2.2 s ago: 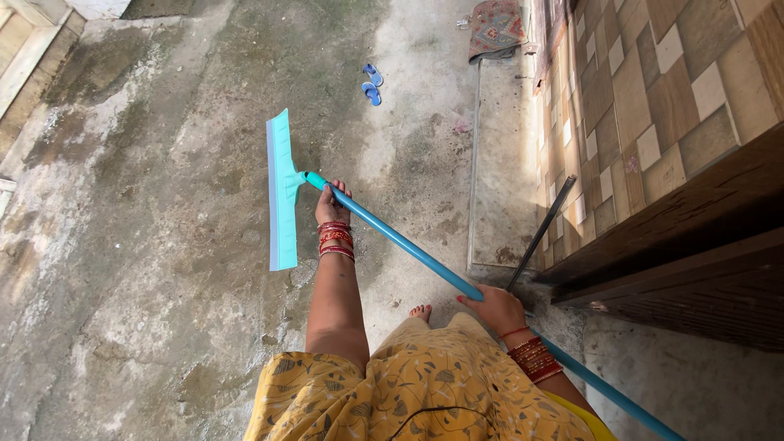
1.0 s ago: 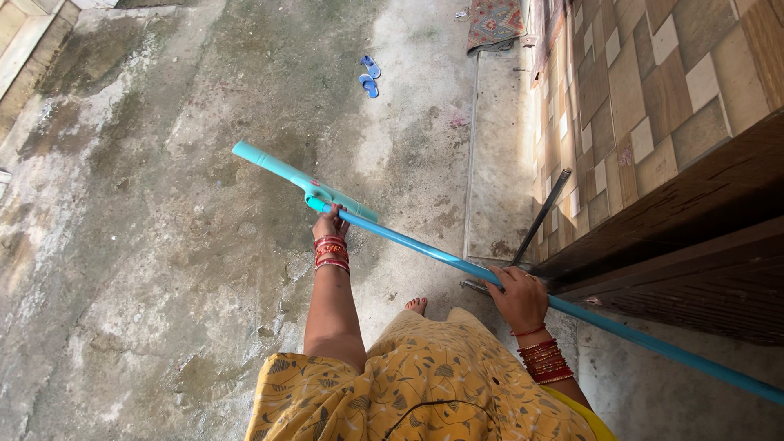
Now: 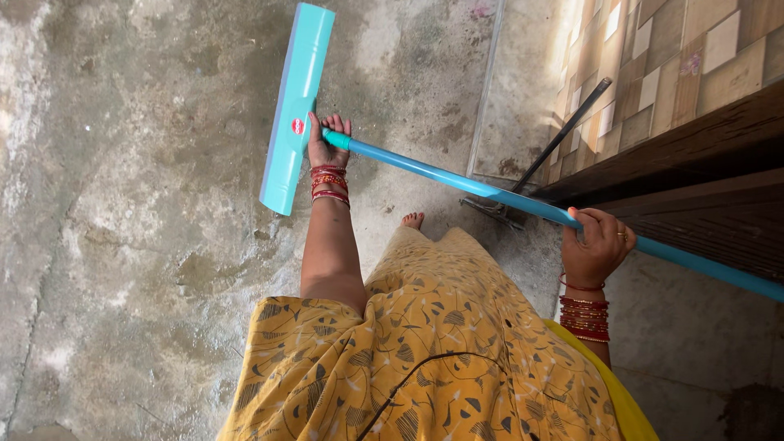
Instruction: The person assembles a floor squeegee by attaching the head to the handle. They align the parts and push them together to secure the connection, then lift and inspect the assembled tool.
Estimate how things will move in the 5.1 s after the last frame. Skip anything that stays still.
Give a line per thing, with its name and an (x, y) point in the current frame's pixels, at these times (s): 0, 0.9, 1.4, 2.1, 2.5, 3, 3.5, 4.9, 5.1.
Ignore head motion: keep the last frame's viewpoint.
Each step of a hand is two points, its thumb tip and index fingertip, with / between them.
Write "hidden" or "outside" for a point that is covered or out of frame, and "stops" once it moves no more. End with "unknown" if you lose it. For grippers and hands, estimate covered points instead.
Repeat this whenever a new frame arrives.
turquoise floor squeegee with blue handle: (429, 173) (427, 172) (418, 175) (410, 169) (403, 173) (409, 161) (416, 161) (422, 180) (423, 178)
left hand: (308, 114)/(321, 123) (307, 95)/(323, 113) (293, 87)/(310, 104) (284, 102)/(306, 118) (286, 106)/(307, 122) (310, 92)/(327, 111) (339, 81)/(352, 102) (328, 92)/(343, 113) (322, 92)/(343, 106)
right hand: (568, 213)/(570, 216) (540, 241)/(551, 233) (522, 246)/(531, 232) (499, 216)/(473, 168) (474, 172)/(437, 180) (496, 144)/(449, 150) (482, 157)/(460, 154) (475, 237)/(482, 228) (484, 233)/(489, 222)

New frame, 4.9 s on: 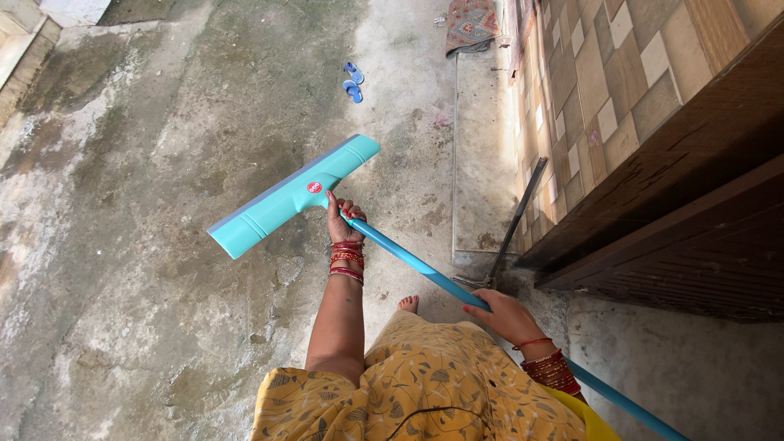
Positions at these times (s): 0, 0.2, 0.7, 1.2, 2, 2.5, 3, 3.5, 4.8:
turquoise floor squeegee with blue handle: (410, 260) (411, 258) (409, 256) (410, 253) (409, 249) (409, 250) (394, 243) (390, 259) (379, 266)
left hand: (324, 193)/(337, 208) (318, 193)/(337, 203) (313, 186)/(326, 203) (314, 183)/(327, 200) (316, 180)/(329, 196) (315, 181)/(328, 196) (283, 184)/(299, 194) (269, 209)/(290, 218) (258, 209)/(279, 219)
right hand: (466, 308)/(472, 300) (472, 304)/(477, 293) (475, 305)/(479, 292) (476, 302)/(480, 289) (477, 300)/(479, 287) (477, 300)/(479, 286) (459, 286)/(461, 270) (452, 290)/(453, 272) unknown

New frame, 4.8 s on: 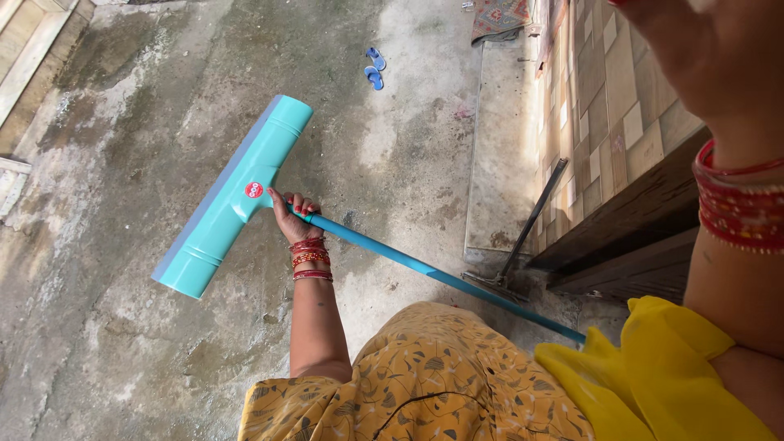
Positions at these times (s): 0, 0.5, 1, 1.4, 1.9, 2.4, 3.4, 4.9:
turquoise floor squeegee with blue handle: (386, 251) (382, 225) (385, 228) (381, 228) (380, 226) (382, 229) (387, 228) (398, 228)
left hand: (265, 191)/(286, 202) (252, 179)/(275, 190) (251, 179)/(276, 193) (242, 181)/(267, 192) (244, 164)/(269, 170) (251, 159)/(269, 177) (277, 162)/(291, 172) (318, 172)/(337, 178)

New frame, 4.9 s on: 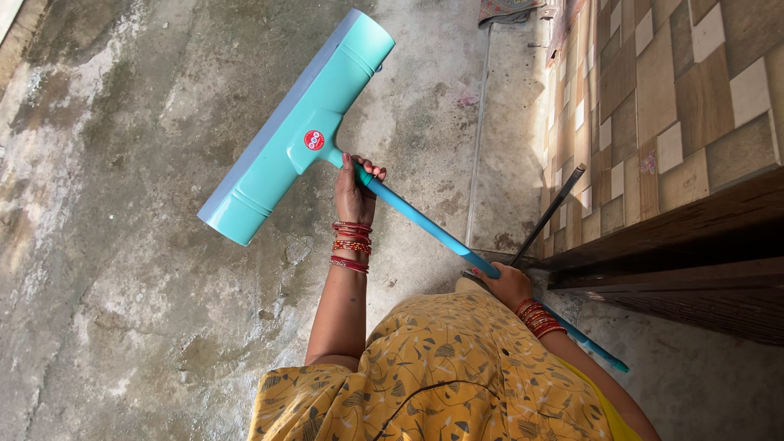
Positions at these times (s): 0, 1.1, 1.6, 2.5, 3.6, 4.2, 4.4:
turquoise floor squeegee with blue handle: (416, 218) (351, 202) (351, 196) (382, 196) (413, 188) stops
left hand: (341, 156)/(360, 162) (269, 154)/(286, 161) (269, 151)/(289, 160) (362, 154)/(367, 146) (429, 191)/(422, 171) stops
right hand: (475, 271)/(489, 279) (481, 276)/(493, 273) (450, 239)/(455, 213) (404, 239)/(409, 228) (409, 182)/(388, 133) (406, 183)/(381, 140) (406, 183)/(381, 139)

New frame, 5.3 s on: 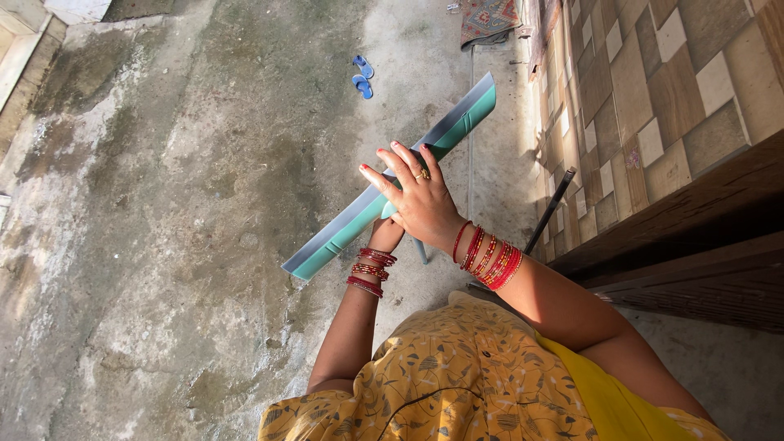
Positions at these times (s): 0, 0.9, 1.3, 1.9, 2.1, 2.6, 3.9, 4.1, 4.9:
turquoise floor squeegee with blue handle: (392, 208) (391, 208) (384, 189) (383, 198) (381, 205) (398, 221) (393, 212) stops
left hand: (414, 210)/(411, 191) (413, 211)/(410, 191) (394, 189)/(395, 178) (385, 178)/(387, 172) (377, 178)/(379, 173) (398, 200)/(399, 196) (412, 211)/(414, 193) stops
right hand: (391, 211)/(362, 168) (388, 210)/(363, 165) (389, 188)/(375, 158) (374, 234)/(392, 253) (394, 288)/(397, 264) (395, 292)/(398, 268) (393, 211)/(385, 174) stops

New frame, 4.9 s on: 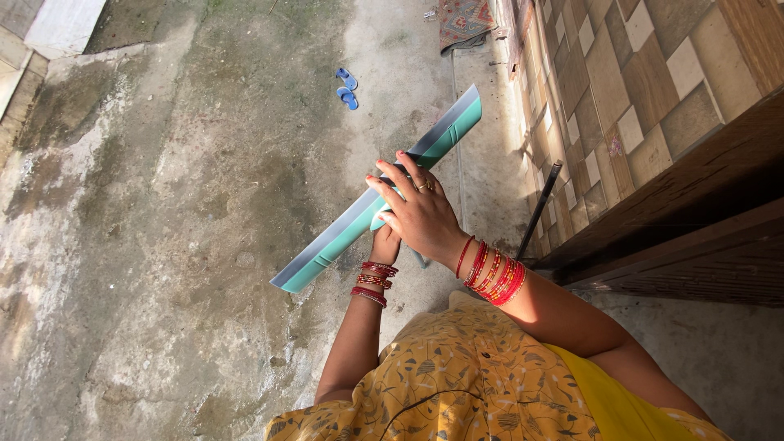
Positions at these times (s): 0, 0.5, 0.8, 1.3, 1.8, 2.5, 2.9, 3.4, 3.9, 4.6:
turquoise floor squeegee with blue handle: (385, 218) (381, 218) (381, 217) (381, 217) (381, 217) (384, 215) (392, 201) (309, 188) (272, 187) (209, 222)
left hand: (407, 217)/(405, 197) (402, 218)/(400, 199) (400, 216)/(397, 194) (402, 216)/(402, 195) (404, 215)/(405, 198) (404, 215)/(406, 198) (407, 204)/(406, 199) (265, 137)/(258, 140) (34, 168)/(68, 153) outside/(18, 238)
right hand: (381, 218)/(371, 181) (378, 219)/(367, 182) (377, 219)/(366, 182) (378, 219)/(367, 182) (379, 218)/(368, 181) (383, 218)/(373, 177) (396, 230)/(412, 235) (394, 252)/(395, 244) (423, 252)/(423, 216) (455, 177)/(466, 145)

